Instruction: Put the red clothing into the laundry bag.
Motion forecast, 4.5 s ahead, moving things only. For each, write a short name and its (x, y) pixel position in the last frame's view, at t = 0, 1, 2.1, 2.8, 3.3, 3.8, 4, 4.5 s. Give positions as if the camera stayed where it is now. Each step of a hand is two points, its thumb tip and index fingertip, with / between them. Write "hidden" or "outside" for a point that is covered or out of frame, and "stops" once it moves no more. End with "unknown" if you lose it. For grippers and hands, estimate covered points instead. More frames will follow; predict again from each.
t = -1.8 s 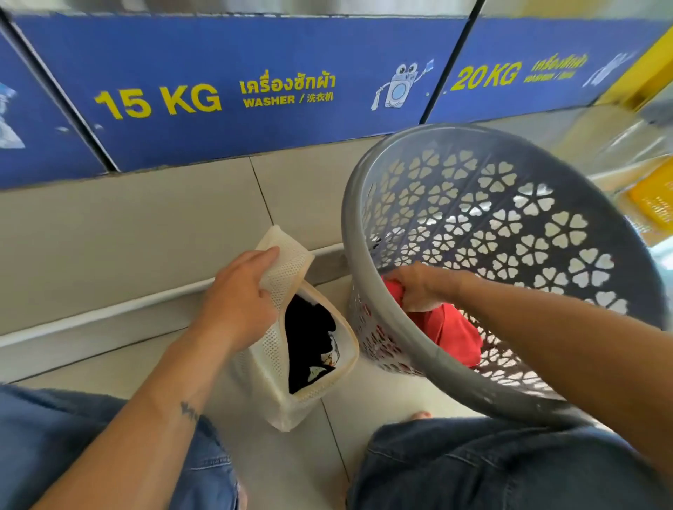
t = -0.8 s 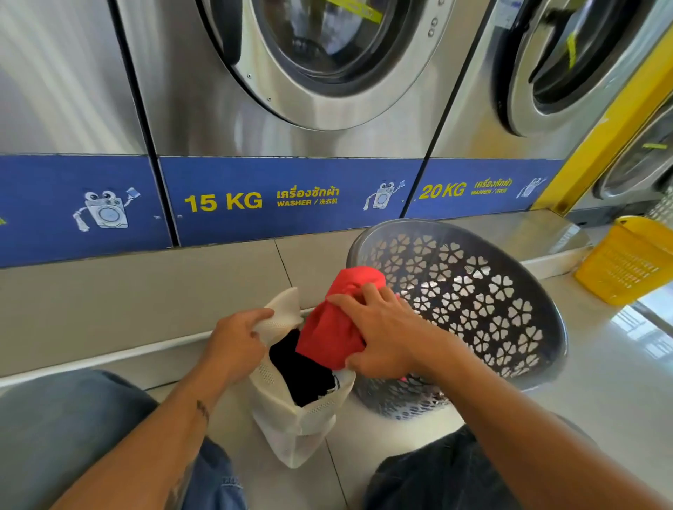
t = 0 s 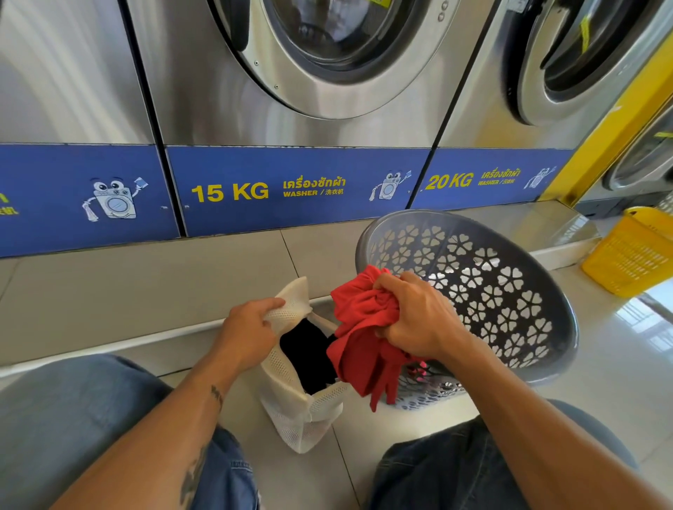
red shirt: (365, 336) (369, 310) (287, 349) (275, 356) (264, 358) (262, 371) (261, 367) (260, 365)
white mesh laundry bag: (300, 379) (285, 382) (281, 374) (274, 378) (272, 379) (269, 378) (266, 386) (265, 383)
left hand: (264, 322)/(282, 300) (246, 321)/(259, 291) (245, 325)/(260, 295) (240, 321)/(251, 295) (242, 325)/(257, 298) (230, 332)/(252, 307) (247, 330)/(258, 309) (244, 322)/(256, 300)
right hand: (378, 327)/(374, 295) (301, 351)/(295, 337) (317, 332)/(309, 321) (281, 355)/(304, 306) (273, 355)/(270, 339) (268, 375)/(265, 352) (279, 366)/(277, 339) (274, 358)/(263, 331)

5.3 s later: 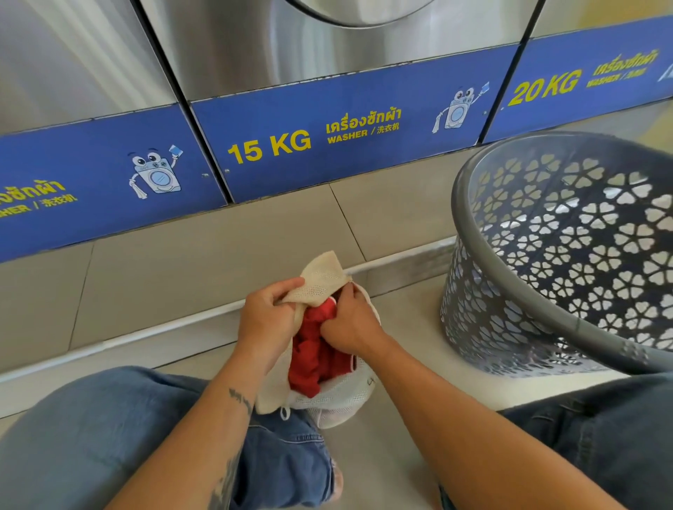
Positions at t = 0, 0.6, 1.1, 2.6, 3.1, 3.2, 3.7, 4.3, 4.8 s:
red shirt: (314, 352) (329, 336) (311, 343) (335, 339) (328, 333) (326, 338) (325, 327) (352, 350) (334, 335)
white mesh laundry bag: (321, 363) (326, 359) (317, 363) (325, 366) (312, 367) (314, 368) (319, 359) (334, 370) (332, 371)
left hand: (299, 300)/(306, 276) (284, 298)/(300, 273) (289, 297)/(294, 277) (297, 302)/(311, 282) (294, 303)/(304, 285) (295, 309)/(311, 290) (278, 292)/(290, 271) (317, 359)/(322, 295) (295, 314)/(297, 282)
right hand: (323, 325)/(338, 289) (348, 331)/(354, 300) (306, 358)/(312, 311) (336, 355)/(346, 314) (324, 384)/(326, 315) (326, 376)/(330, 310) (322, 364)/(337, 302) (386, 385)/(385, 372) (372, 357)/(360, 355)

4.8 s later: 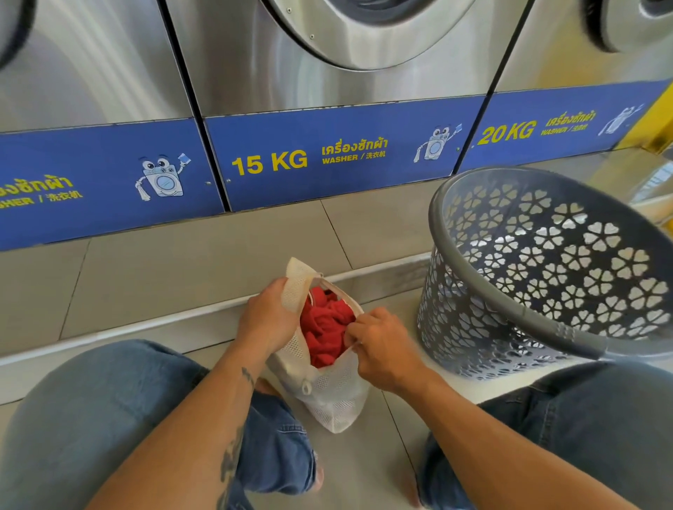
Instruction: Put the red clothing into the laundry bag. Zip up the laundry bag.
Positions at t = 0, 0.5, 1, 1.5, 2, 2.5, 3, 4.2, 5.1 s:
red shirt: (325, 326) (322, 328) (322, 328) (320, 326) (313, 345) (312, 349) (322, 366) hidden hidden
white mesh laundry bag: (322, 358) (312, 353) (313, 352) (307, 353) (316, 350) (314, 349) (320, 362) (319, 380) (298, 362)
left hand: (292, 305)/(294, 277) (288, 304)/(286, 283) (288, 308)/(284, 280) (291, 312)/(288, 286) (291, 276)/(296, 271) (292, 265)/(293, 272) (319, 301)/(323, 290) (314, 325)/(318, 330) (317, 339)/(316, 319)
right hand: (357, 347)/(347, 345) (330, 399)/(324, 373) (337, 417)/(316, 372) (325, 384)/(302, 364) (339, 276)/(323, 271) (313, 290)/(304, 292) (332, 288)/(324, 292) (357, 346)/(345, 353) (345, 364)/(340, 361)

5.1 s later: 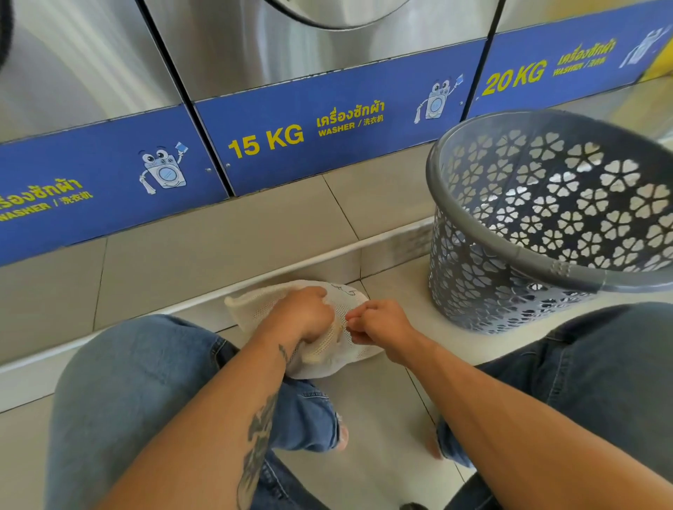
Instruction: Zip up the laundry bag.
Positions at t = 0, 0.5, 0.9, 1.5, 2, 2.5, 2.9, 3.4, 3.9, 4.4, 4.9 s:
white mesh laundry bag: (310, 331) (314, 329) (316, 328) (316, 326) (316, 325) (314, 326) (313, 324) (313, 316) (320, 312) (341, 300) (336, 322)
left hand: (326, 308)/(325, 290) (336, 322)/(345, 312) (334, 324)/(339, 310) (335, 317)/(336, 309) (329, 315)/(335, 308) (319, 317)/(327, 308) (312, 314)/(320, 304) (312, 298)/(320, 287) (329, 280)/(342, 270) (291, 289)/(307, 288) (313, 299)/(282, 279)
right hand: (356, 330)/(351, 327) (356, 325)/(350, 319) (345, 342)/(345, 333) (342, 338)/(339, 334) (350, 331)/(336, 323) (345, 354)/(327, 335) (342, 356)/(324, 330) (333, 337)/(338, 315) (352, 340)/(351, 313) (352, 324)/(338, 296) (363, 300)/(395, 293)

